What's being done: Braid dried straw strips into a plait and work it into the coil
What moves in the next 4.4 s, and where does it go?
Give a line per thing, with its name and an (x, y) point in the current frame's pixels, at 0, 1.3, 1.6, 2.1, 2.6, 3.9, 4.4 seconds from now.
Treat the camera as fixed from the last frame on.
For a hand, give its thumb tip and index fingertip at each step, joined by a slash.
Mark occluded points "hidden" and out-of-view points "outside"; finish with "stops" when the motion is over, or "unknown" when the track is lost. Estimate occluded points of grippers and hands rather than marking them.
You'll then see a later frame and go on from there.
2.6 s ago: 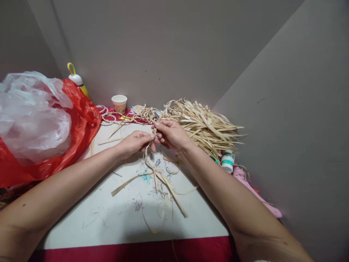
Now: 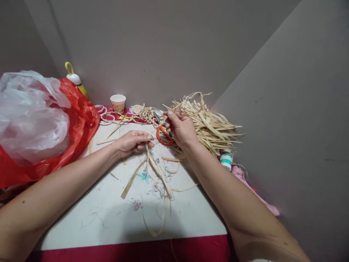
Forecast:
braided straw plait with loose ends: (148, 144) (134, 131) (134, 130) (139, 126) (138, 124) (142, 120) (139, 118)
left hand: (154, 138)/(153, 141) (139, 129)/(138, 130) (138, 127)/(137, 127) (142, 122)/(143, 121) (141, 124)/(140, 122) (146, 115)/(145, 116) (139, 115)/(137, 113)
right hand: (167, 111)/(164, 114) (154, 120)/(151, 119) (145, 122)/(143, 120) (143, 121)/(143, 128) (148, 120)/(146, 114) (145, 118)/(144, 117) (151, 123)/(150, 121)

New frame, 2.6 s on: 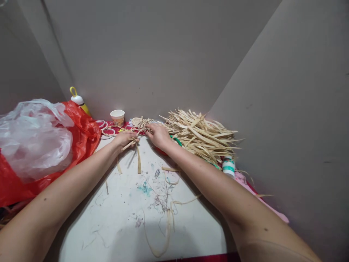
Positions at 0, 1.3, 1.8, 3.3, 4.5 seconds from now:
braided straw plait with loose ends: (137, 137) (140, 133) (138, 132) (144, 140) (147, 142)
left hand: (140, 136)/(139, 135) (143, 129)/(143, 129) (137, 129)/(135, 127) (146, 142)/(145, 139) (145, 142)/(147, 141)
right hand: (147, 132)/(144, 127) (142, 132)/(142, 130) (149, 135)/(148, 133) (148, 139)/(146, 140) (151, 143)/(153, 139)

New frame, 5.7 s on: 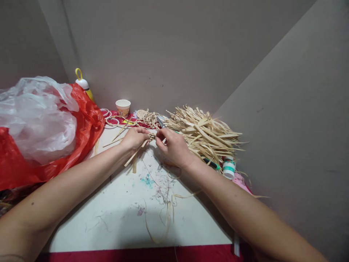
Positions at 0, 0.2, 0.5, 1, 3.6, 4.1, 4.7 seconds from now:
braided straw plait with loose ends: (151, 137) (152, 136) (151, 137) (152, 136) (147, 129) (147, 130) (144, 134)
right hand: (157, 138)/(156, 138) (156, 138)/(157, 141) (156, 141)/(156, 139) (156, 140)/(159, 141) (153, 129)/(150, 130) (153, 124)/(152, 126) (143, 132)/(145, 136)

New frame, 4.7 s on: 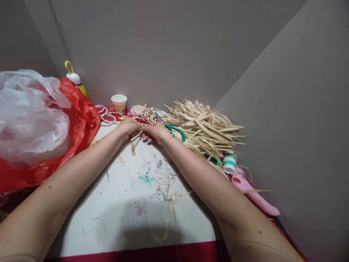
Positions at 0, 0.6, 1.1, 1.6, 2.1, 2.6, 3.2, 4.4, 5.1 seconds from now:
right hand: (140, 128)/(142, 133) (144, 135)/(145, 134) (145, 134)/(145, 133) (145, 134)/(145, 131) (144, 130)/(149, 133) (147, 133)/(149, 133) (143, 130)/(146, 133) stops

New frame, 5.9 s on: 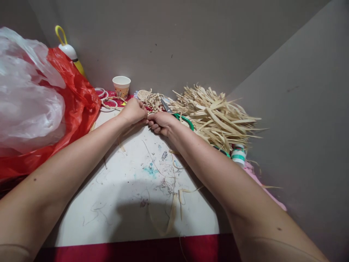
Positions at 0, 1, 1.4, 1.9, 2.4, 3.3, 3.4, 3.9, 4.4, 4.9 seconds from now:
right hand: (146, 120)/(148, 121) (149, 120)/(151, 119) (150, 120)/(150, 122) (151, 121)/(151, 125) (152, 121)/(150, 124) (149, 124)/(148, 128) (149, 124)/(148, 127) (153, 113)/(153, 117) (146, 117)/(152, 120) (147, 120)/(151, 120)

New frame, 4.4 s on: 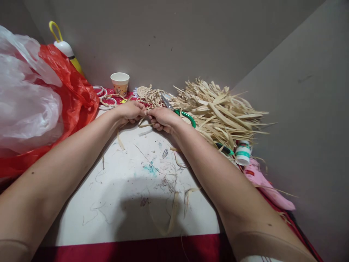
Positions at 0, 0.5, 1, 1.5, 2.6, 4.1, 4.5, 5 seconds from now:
single dried straw strip: hidden hidden hidden hidden hidden hidden (217, 110) (208, 141)
right hand: (146, 114)/(151, 117) (147, 117)/(150, 117) (148, 115)/(152, 115) (148, 116)/(151, 116) (150, 117)/(151, 121) (224, 104)/(222, 106) (219, 106)/(218, 106) (220, 140)/(207, 134)

